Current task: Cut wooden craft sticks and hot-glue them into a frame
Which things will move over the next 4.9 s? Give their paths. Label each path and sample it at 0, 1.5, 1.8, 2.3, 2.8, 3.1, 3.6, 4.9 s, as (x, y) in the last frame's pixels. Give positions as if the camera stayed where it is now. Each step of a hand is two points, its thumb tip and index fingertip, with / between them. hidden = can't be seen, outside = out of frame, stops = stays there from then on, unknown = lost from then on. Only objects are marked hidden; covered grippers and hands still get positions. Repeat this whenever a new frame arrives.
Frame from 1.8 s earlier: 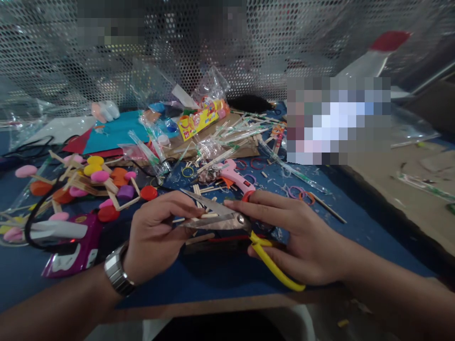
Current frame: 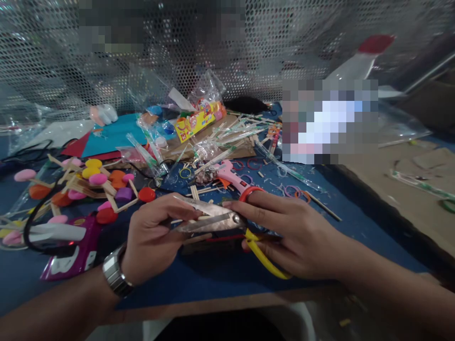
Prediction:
right hand: (246, 234)/(223, 207) (252, 239)/(227, 210) (249, 236)/(225, 207) (250, 236)/(224, 206) (252, 237)/(225, 208) (251, 234)/(224, 209) (250, 236)/(227, 205) (252, 218)/(225, 197)

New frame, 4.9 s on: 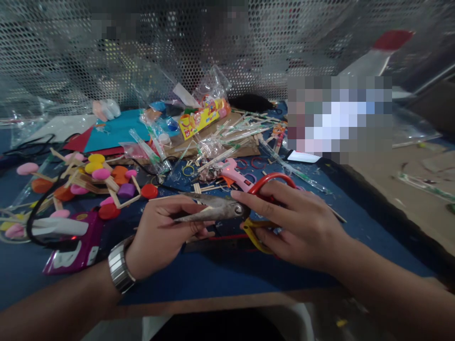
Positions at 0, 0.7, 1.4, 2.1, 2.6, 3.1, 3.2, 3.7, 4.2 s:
scissors with red and yellow handles: (245, 212) (244, 212) (244, 210) (268, 195) (262, 201) (301, 206) (310, 216) stops
small bunch of wooden craft sticks: (203, 223) (203, 224) (207, 222) (210, 207) (208, 203) (198, 204) (197, 204) (199, 203) (209, 221)
left hand: (211, 223)/(209, 218) (213, 221)/(211, 226) (215, 221)/(214, 223) (217, 215)/(205, 211) (212, 210)/(203, 209) (207, 205)/(195, 205) (207, 207)/(193, 206) (217, 218)/(197, 213) (230, 236)/(219, 234)
right hand: (257, 217)/(230, 195) (260, 211)/(231, 196) (263, 208)/(232, 194) (249, 205)/(251, 192) (252, 208)/(249, 191) (303, 196)/(295, 190) (302, 194)/(287, 186) (214, 202)/(208, 191) (213, 211)/(208, 210)

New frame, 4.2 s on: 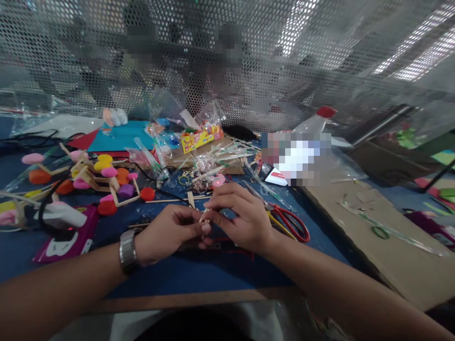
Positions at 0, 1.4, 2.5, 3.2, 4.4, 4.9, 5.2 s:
small bunch of wooden craft sticks: (204, 217) (189, 201) (195, 212) (196, 216) (202, 207) (197, 205) (194, 205)
left hand: (221, 226)/(210, 230) (202, 196)/(201, 193) (217, 217)/(208, 215) (215, 214)/(211, 221) (210, 215)/(199, 201) (207, 207)/(195, 209) (205, 206)/(196, 209)
right hand: (208, 209)/(205, 207) (197, 224)/(196, 194) (200, 223)/(192, 198) (198, 230)/(191, 200) (198, 229)/(200, 191) (202, 221)/(200, 189) (206, 220)/(199, 189)

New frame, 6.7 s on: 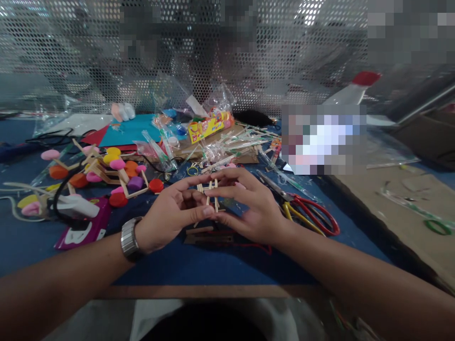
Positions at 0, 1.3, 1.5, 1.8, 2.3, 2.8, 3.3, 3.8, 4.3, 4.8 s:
small bunch of wooden craft sticks: (212, 199) (211, 199) (213, 202) (212, 206) (196, 184) (189, 178) (194, 182) (212, 207) (218, 209) (212, 199)
pink hot glue gun: (230, 167) (230, 167) (230, 167) (230, 167) (232, 174) (244, 151) (278, 142) (243, 180) (251, 180) (257, 174)
red and black utility knife: (227, 239) (227, 239) (227, 239) (227, 239) (227, 239) (229, 242) (223, 245) (219, 251) stops
left hand: (217, 211)/(212, 179) (221, 220)/(215, 189) (221, 222)/(217, 189) (223, 223)/(218, 195) (205, 199)/(195, 169) (200, 192)/(186, 163) (203, 196)/(192, 164) (219, 223)/(212, 186) (221, 226)/(216, 191) (219, 215)/(213, 186)
right hand: (211, 214)/(206, 196) (216, 211)/(204, 212) (216, 211)/(207, 211) (218, 210)/(205, 212) (235, 185)/(235, 170) (243, 166)/(255, 147) (255, 162)/(257, 151) (222, 203)/(222, 197) (228, 204)/(229, 199) (242, 190)/(232, 193)

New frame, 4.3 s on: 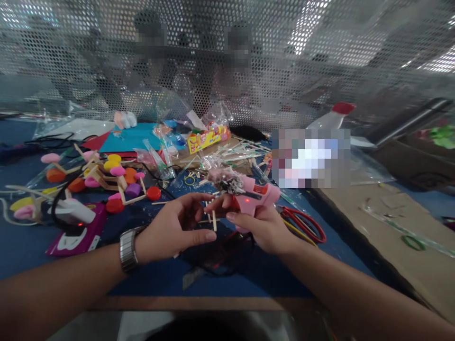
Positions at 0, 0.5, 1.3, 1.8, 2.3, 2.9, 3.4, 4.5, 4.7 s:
small bunch of wooden craft sticks: (214, 219) (209, 208) (205, 202) (206, 205) (207, 206) (207, 206) (208, 207) stops
pink hot glue gun: (246, 192) (251, 188) (266, 202) (256, 212) stops
left hand: (217, 236)/(213, 200) (215, 224)/(210, 196) (209, 221)/(204, 188) (211, 222)/(205, 188) (212, 225)/(206, 188) (212, 225)/(206, 188) (214, 226)/(207, 189) (215, 230)/(209, 192) (215, 231)/(209, 192)
right hand: (224, 214)/(225, 209) (237, 202)/(228, 204) (264, 224)/(236, 204) (251, 246)/(229, 216) (244, 246)/(225, 224) (241, 246)/(224, 225) (240, 246)/(223, 224) (238, 239)/(223, 221) (238, 238)/(223, 221)

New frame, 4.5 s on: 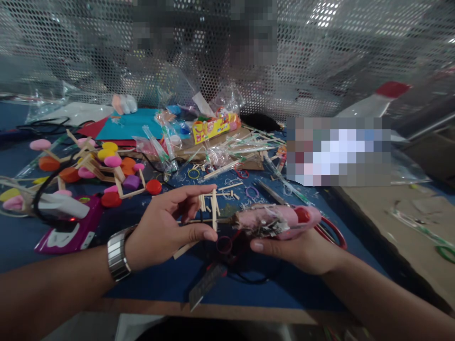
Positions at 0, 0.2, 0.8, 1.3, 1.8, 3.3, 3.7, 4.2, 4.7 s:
small bunch of wooden craft sticks: (214, 210) (215, 210) (215, 211) (216, 213) (216, 216) (219, 221) stops
pink hot glue gun: (274, 222) (274, 221) (275, 219) (275, 217) (275, 216) (277, 210) stops
left hand: (222, 236)/(214, 188) (222, 236)/(215, 188) (222, 237)/(216, 188) (223, 240)/(217, 191) (223, 243)/(218, 192) (227, 251)/(224, 195) (227, 253)/(224, 195) stops
right hand: (249, 247)/(231, 224) (249, 245)/(231, 224) (249, 243)/(233, 223) (248, 241)/(232, 222) (248, 240)/(234, 220) (248, 231)/(236, 211) (247, 229)/(235, 209) stops

